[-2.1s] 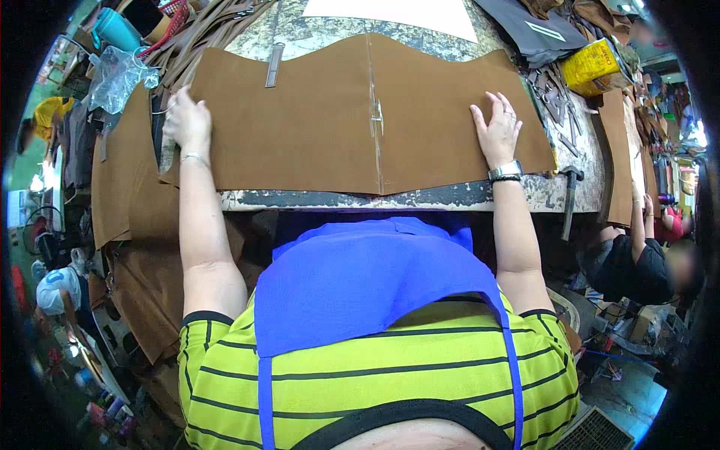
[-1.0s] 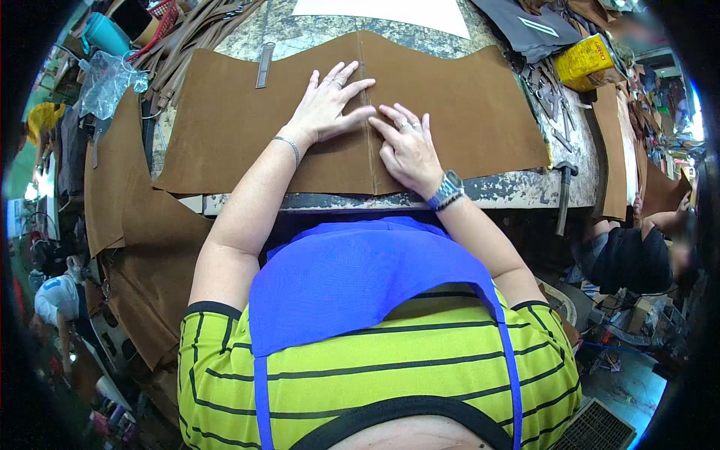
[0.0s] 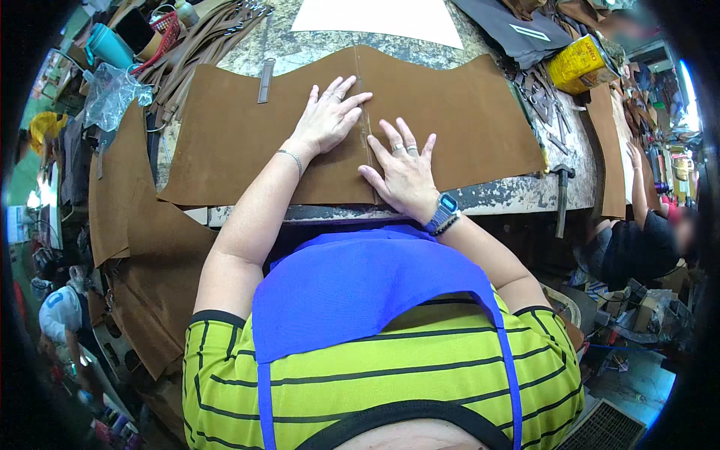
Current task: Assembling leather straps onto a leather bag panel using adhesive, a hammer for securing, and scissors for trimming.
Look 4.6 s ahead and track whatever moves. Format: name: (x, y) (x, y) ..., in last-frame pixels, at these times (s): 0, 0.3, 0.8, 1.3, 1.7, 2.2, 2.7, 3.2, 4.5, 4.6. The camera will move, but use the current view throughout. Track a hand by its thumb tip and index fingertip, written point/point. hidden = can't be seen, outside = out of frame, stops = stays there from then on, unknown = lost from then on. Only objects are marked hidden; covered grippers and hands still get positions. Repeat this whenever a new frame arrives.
right hand: (363, 168)/(375, 136) (350, 173)/(373, 132) (354, 155)/(371, 119) (354, 165)/(373, 127) (358, 169)/(376, 129) (380, 170)/(391, 152) (518, 136)/(535, 132) (534, 131)/(540, 138) (474, 175)/(484, 160) (474, 175)/(484, 162)

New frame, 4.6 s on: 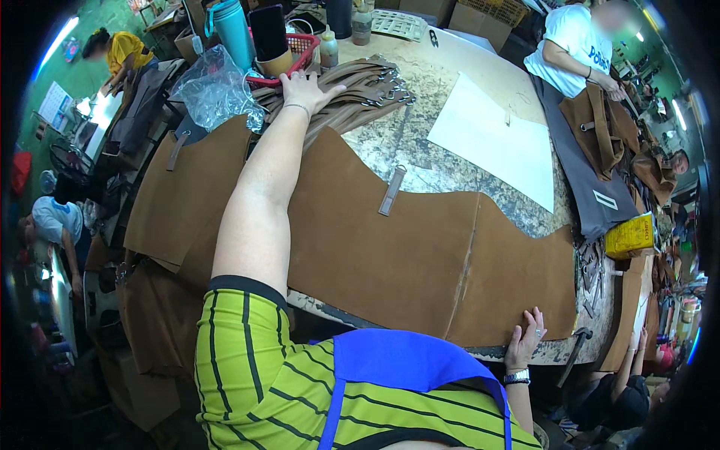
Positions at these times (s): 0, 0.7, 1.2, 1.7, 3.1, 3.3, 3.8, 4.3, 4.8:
bundle of leather straps: (347, 92) (344, 104) (336, 117) (332, 116) (353, 110) stops
leather strap with metal ring: hidden hidden hidden hidden hidden (300, 75) (373, 202) (419, 298) (430, 312)
leather strap with metal ring: hidden hidden hidden hidden hidden (300, 75) (368, 207) (414, 303) (424, 317)
left hand: (344, 87)/(312, 72) (358, 108)/(318, 97) (367, 132)/(328, 97) (364, 126)/(328, 91) (334, 87)/(329, 89) (316, 55)/(310, 59) (401, 179)/(399, 176) (409, 274)/(432, 274) (432, 291)/(444, 298)

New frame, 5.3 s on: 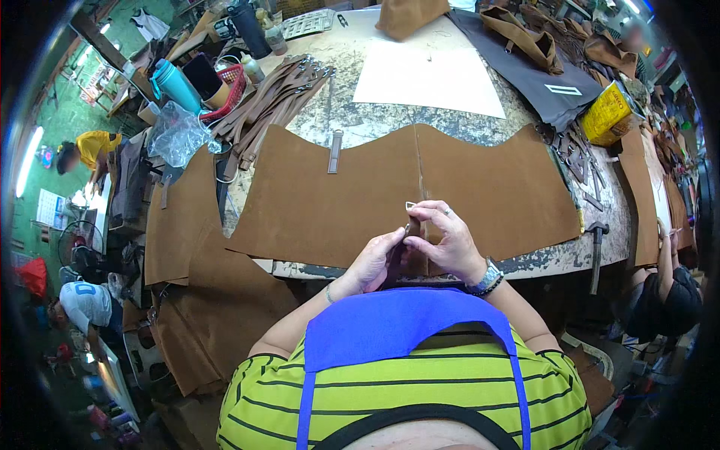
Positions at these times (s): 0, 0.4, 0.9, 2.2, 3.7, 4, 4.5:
leather strap with metal ring: (405, 247) (406, 250) (409, 259) (404, 247) (427, 204) stops
leather strap with metal ring: (397, 254) (397, 258) (402, 264) (397, 257) (277, 176) stops
left hand: (398, 228)/(415, 234) (402, 230)/(417, 244) (402, 235)/(418, 248) (398, 227)/(416, 225) (424, 234)/(424, 214) stops
right hand: (411, 238)/(413, 210) (411, 238)/(414, 212) (413, 243)/(423, 231) (411, 233)/(414, 212) (423, 119)/(422, 122) (417, 120)/(416, 120) (415, 124)/(415, 124)

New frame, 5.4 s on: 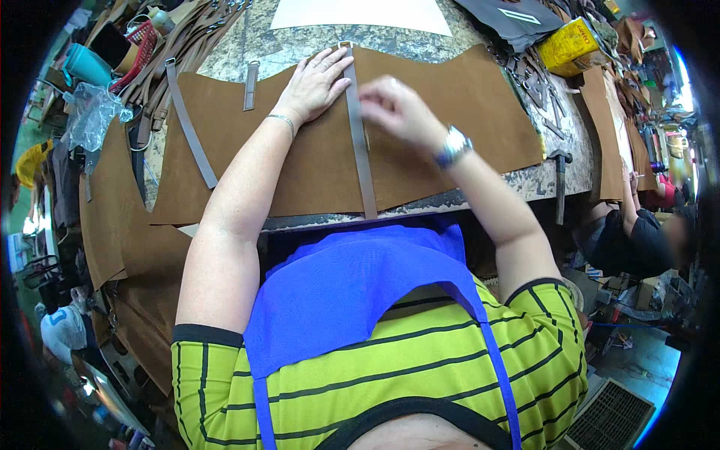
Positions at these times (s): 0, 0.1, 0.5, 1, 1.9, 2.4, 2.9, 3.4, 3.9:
leather strap with metal ring: (358, 130) (357, 129) (362, 132) (364, 132) (364, 130) (364, 129) (359, 108) (359, 108) (352, 107)
right hand: (363, 112)/(360, 94) (373, 188)/(369, 152) (377, 211)/(373, 198) (378, 213)/(375, 202) (385, 213)/(379, 204) (377, 214)/(372, 203) (328, 175)/(357, 116) stops

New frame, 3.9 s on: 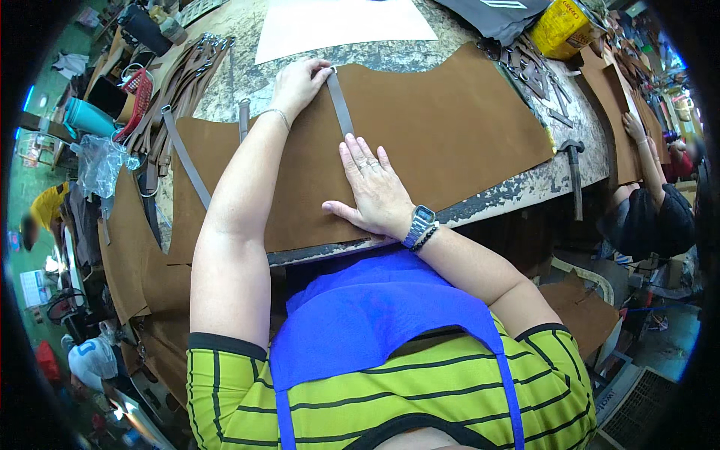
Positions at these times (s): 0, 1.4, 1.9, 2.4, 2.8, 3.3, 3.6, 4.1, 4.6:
leather strap with metal ring: (347, 132) (357, 155) (367, 190) (355, 153) (359, 160) (359, 166) (356, 160) stops
left hand: (328, 70)/(326, 65) (325, 72)/(328, 69) (331, 71)/(329, 62) (351, 122)/(340, 89) (359, 174)/(357, 139) unknown
right hand: (328, 205)/(347, 144) (316, 120)/(332, 75) (332, 167)/(345, 115) (376, 247)/(371, 202) (385, 238)/(378, 224) (386, 235)/(381, 229) (384, 213)/(379, 196) (331, 164)/(340, 117) (297, 129)/(325, 76)

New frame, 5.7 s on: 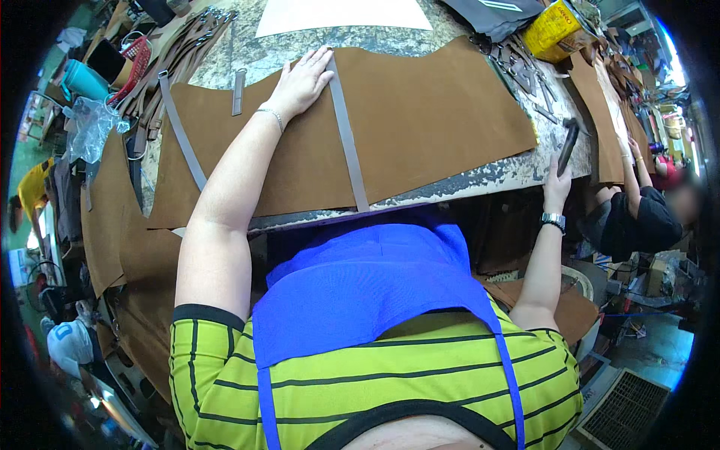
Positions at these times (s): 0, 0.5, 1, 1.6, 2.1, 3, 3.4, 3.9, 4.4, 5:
hammer: (567, 147) (364, 70) (397, 176) (554, 156) stops
crusty glue container with brush: hidden hidden hidden hidden (601, 48) (585, 14) (591, 16) outside (324, 83) (295, 72)
left hand: (330, 74)/(329, 50) (312, 66)/(309, 30) (337, 76)/(319, 44) (350, 194)/(343, 149) (343, 213)/(345, 190) (328, 229)/(331, 214) (317, 231)/(322, 216) (322, 197)/(327, 187) (304, 120)/(330, 106) (306, 108)/(288, 77)
right hand: (554, 156)/(554, 159) (378, 93)/(392, 93) (412, 210)/(418, 196) (547, 175)/(557, 172) (516, 106)/(525, 103) (590, 31)/(599, 35) (602, 30)/(604, 31) (560, 21)/(555, 23) (338, 119)/(361, 126) (346, 108)/(348, 92)

